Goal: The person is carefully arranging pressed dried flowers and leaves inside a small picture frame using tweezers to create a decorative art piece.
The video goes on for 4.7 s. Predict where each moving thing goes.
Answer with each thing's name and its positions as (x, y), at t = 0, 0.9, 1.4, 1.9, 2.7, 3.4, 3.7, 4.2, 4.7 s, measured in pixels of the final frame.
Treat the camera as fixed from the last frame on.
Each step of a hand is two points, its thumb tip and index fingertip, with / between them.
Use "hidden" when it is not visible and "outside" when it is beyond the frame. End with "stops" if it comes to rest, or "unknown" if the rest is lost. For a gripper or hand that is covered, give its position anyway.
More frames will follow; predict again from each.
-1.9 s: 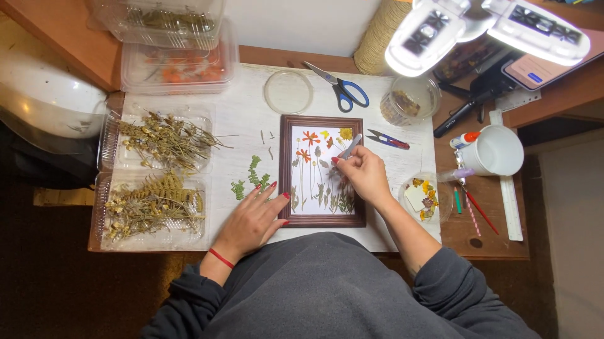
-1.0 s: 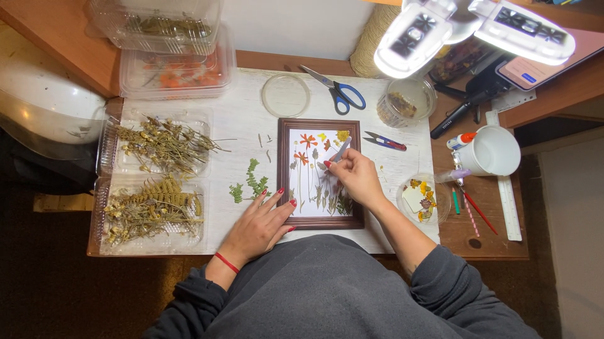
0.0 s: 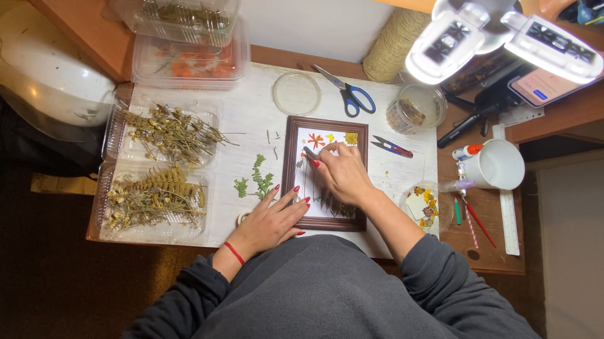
metal tweezers: (313, 156) (309, 160) (309, 160) (348, 148) (444, 186) (370, 211) (372, 210) (393, 216) (387, 224)
small white tape roll: (243, 219) (243, 219) (243, 219) (243, 219) (272, 211) (264, 237) (266, 261) (290, 262) (299, 249)
left hand: (300, 232)/(306, 205) (302, 234)/(305, 206) (302, 234)/(306, 206) (300, 235)/(306, 207) (273, 223)/(270, 207) (265, 250)/(271, 226) (271, 275)/(273, 250) (292, 281)/(300, 250) (300, 268)/(306, 239)
right hand: (320, 164)/(321, 160) (315, 167)/(316, 160) (315, 167)/(316, 161) (346, 154)/(334, 153) (436, 186)/(433, 195) (369, 214)/(367, 224) (361, 220)/(366, 226) (383, 227)/(399, 220) (396, 201)/(404, 198)

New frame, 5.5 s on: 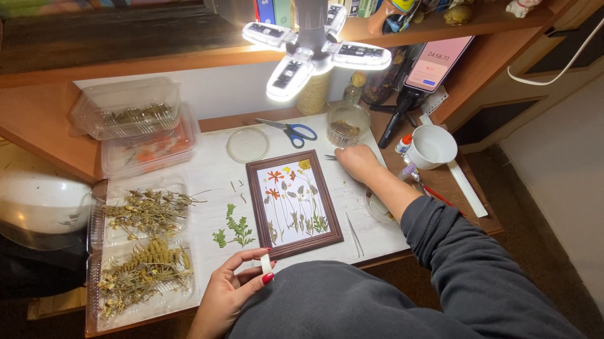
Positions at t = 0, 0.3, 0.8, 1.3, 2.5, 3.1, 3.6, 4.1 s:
small white tape roll: (266, 265) (263, 265) (264, 262) (258, 259) (262, 261) (264, 266) (263, 266) (233, 263)
red and blue thread snips: (338, 157) (357, 158) (310, 194) (274, 242) (280, 246) (276, 250) (275, 251) (299, 213)
left hand: (268, 279)/(268, 254) (266, 278)/(264, 252) (268, 276)/(267, 252) (264, 271)/(261, 246) (267, 274)/(266, 250) (267, 277)/(267, 251) (265, 277)/(267, 253) (243, 273)/(236, 247)
right hand: (346, 159)/(343, 157) (366, 162)/(358, 154) (320, 193)/(309, 198) (275, 243)/(279, 241) (280, 247)/(289, 245) (272, 256)/(280, 252) (269, 256)/(280, 250) (292, 219)/(298, 209)

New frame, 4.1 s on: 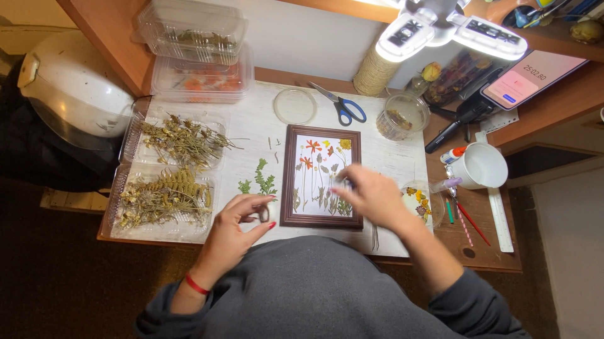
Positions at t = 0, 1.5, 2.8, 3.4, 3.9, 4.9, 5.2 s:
metal tweezers: (375, 236) (375, 236) (375, 236) (375, 236) (375, 236) (391, 210) (387, 189)
small white tape roll: (267, 213) hidden (254, 228) stops
red and blue thread snips: (341, 186) (386, 156) stops
left hand: (274, 226)/(275, 198) (270, 227)/(286, 178) (253, 227)/(289, 186) (217, 201)/(244, 172) (215, 197)/(251, 179) (242, 192)/(280, 188) (243, 191)/(280, 187)
right hand: (334, 190)/(341, 181) (318, 178)/(310, 178) (300, 193)/(284, 193) (288, 207)/(286, 205) (293, 214)/(302, 214) (385, 219)/(391, 220) (381, 188)/(375, 191)

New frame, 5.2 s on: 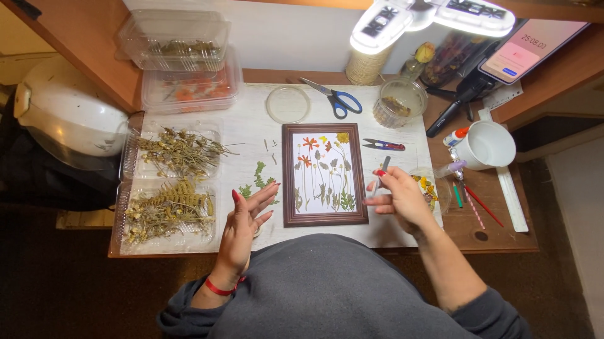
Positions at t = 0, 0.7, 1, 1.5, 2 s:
metal tweezers: (380, 176) (344, 153) (326, 128) (309, 122) (308, 124)
left hand: (235, 193)/(275, 185) (244, 195)/(277, 184) (309, 205)/(306, 172) (309, 206)/(311, 176) (313, 211)/(313, 179)
right hand: (379, 176)/(373, 179) (336, 164)/(335, 159) (326, 139)/(325, 135) (314, 140)/(316, 140) (312, 143)/(314, 144)

